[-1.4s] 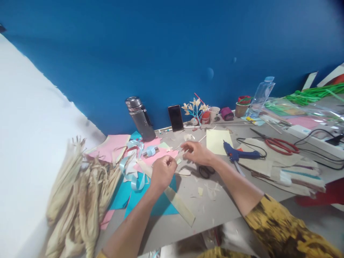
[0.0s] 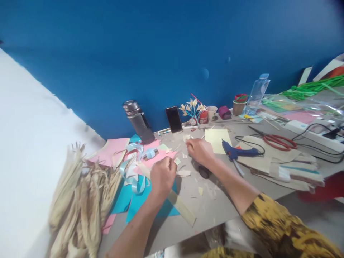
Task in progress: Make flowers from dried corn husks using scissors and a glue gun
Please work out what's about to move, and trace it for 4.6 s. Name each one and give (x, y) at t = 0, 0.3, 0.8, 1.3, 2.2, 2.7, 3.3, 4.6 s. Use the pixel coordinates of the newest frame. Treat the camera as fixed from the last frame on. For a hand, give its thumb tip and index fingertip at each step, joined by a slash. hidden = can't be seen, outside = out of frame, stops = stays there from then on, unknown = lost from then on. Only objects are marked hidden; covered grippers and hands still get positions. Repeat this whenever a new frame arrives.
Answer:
pale corn husk piece: (177, 162) (173, 157) (178, 157) (175, 153) (177, 160) (178, 168) (179, 168) (174, 154)
left hand: (171, 162)/(173, 167) (171, 159)/(172, 160) (178, 158)/(177, 161) (178, 160)/(175, 163) (175, 163)/(171, 167) (178, 169)/(172, 173) (176, 169)/(170, 173) (172, 158)/(167, 164)
right hand: (190, 146)/(186, 146) (174, 152)/(174, 157) (176, 152)/(176, 156) (175, 156)/(180, 159) (177, 156)/(178, 153) (179, 166)/(180, 163) (177, 164)/(180, 163) (186, 141)/(184, 146)

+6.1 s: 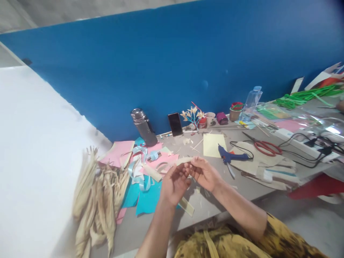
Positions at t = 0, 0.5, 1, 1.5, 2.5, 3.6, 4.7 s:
black-handled scissors: hidden (199, 169) (198, 168) (194, 177) (191, 179) (200, 161) (205, 155)
pale corn husk piece: (184, 161) (178, 165) (172, 159) (179, 156) (159, 167) (176, 144) (204, 175)
left hand: (179, 165)/(184, 167) (177, 164)/(175, 166) (168, 163)/(167, 163) (175, 162)/(173, 161) (162, 177)/(157, 190) (178, 143)/(174, 145) (204, 177)/(199, 176)
right hand: (190, 162)/(193, 162) (199, 167)/(200, 164) (201, 170)/(201, 175) (189, 184)/(195, 184) (187, 186)/(200, 188) (194, 167)/(195, 166) (205, 168)/(203, 166)

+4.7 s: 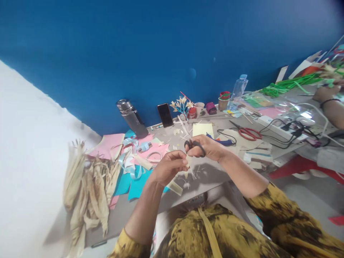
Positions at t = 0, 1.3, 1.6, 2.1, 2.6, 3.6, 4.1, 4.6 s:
black-handled scissors: (190, 142) (188, 166) (188, 167) (187, 169) (188, 169) (200, 149) (197, 155) (193, 169)
pale corn husk piece: (188, 159) (176, 147) (176, 147) (172, 148) (175, 150) (184, 155) stops
left hand: (187, 161)/(184, 161) (179, 150)/(176, 155) (179, 150)/(176, 154) (175, 153)/(171, 156) (179, 155)/(175, 159) (181, 157)/(180, 160) stops
right hand: (189, 153)/(188, 152) (182, 172)/(190, 180) (182, 173)/(191, 181) (182, 175)/(192, 185) (182, 175)/(191, 184) (189, 156)/(190, 154) (187, 161)/(189, 160) (195, 177)/(194, 184)

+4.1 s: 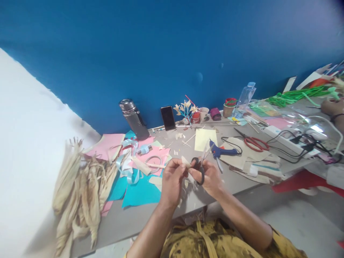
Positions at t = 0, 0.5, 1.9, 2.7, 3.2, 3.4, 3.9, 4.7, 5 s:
black-handled scissors: (200, 164) (196, 179) (194, 181) (194, 183) (206, 164) (206, 165) (198, 181) (194, 186) (195, 186)
right hand: (190, 170)/(192, 169) (198, 189)/(196, 195) (191, 189)/(197, 199) (188, 192)/(197, 202) (195, 172)/(194, 167) (194, 170)/(195, 168) (196, 188)/(194, 194) (189, 196)/(196, 201) (188, 196)/(198, 202)

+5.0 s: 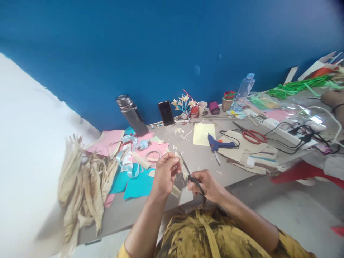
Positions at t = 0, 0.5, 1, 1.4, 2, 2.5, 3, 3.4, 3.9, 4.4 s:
black-handled scissors: (191, 178) (202, 156) (200, 153) (191, 171) (190, 173) (190, 174) (190, 175) (191, 174) (190, 174) (192, 167)
pale corn husk piece: (178, 157) (184, 157) (193, 170) (181, 155) (180, 155) (180, 155) (179, 156) (177, 157) (180, 159) (186, 161)
left hand: (180, 159)/(174, 162) (187, 161)/(180, 162) (191, 170)/(189, 171) (183, 158)/(180, 161) (182, 157)/(177, 161) (182, 157)/(178, 161) (182, 158)/(178, 161) (179, 160)/(175, 163) (182, 162)/(178, 165) (186, 161)/(184, 163)
right hand: (185, 187)/(195, 192) (191, 162)/(192, 159) (193, 164)/(194, 162) (190, 176)/(191, 188) (186, 179)/(191, 192) (187, 180)/(191, 192) (186, 181)/(194, 193) (188, 180)/(193, 193) (186, 180)/(195, 193) (189, 174)/(194, 186)

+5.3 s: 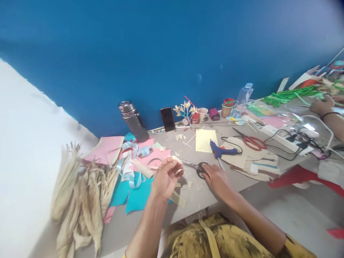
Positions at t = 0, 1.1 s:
pale corn husk piece: (177, 161) (192, 160)
left hand: (177, 162)/(173, 163) (193, 164)/(188, 165)
right hand: (205, 173)/(201, 168) (198, 163)/(199, 166)

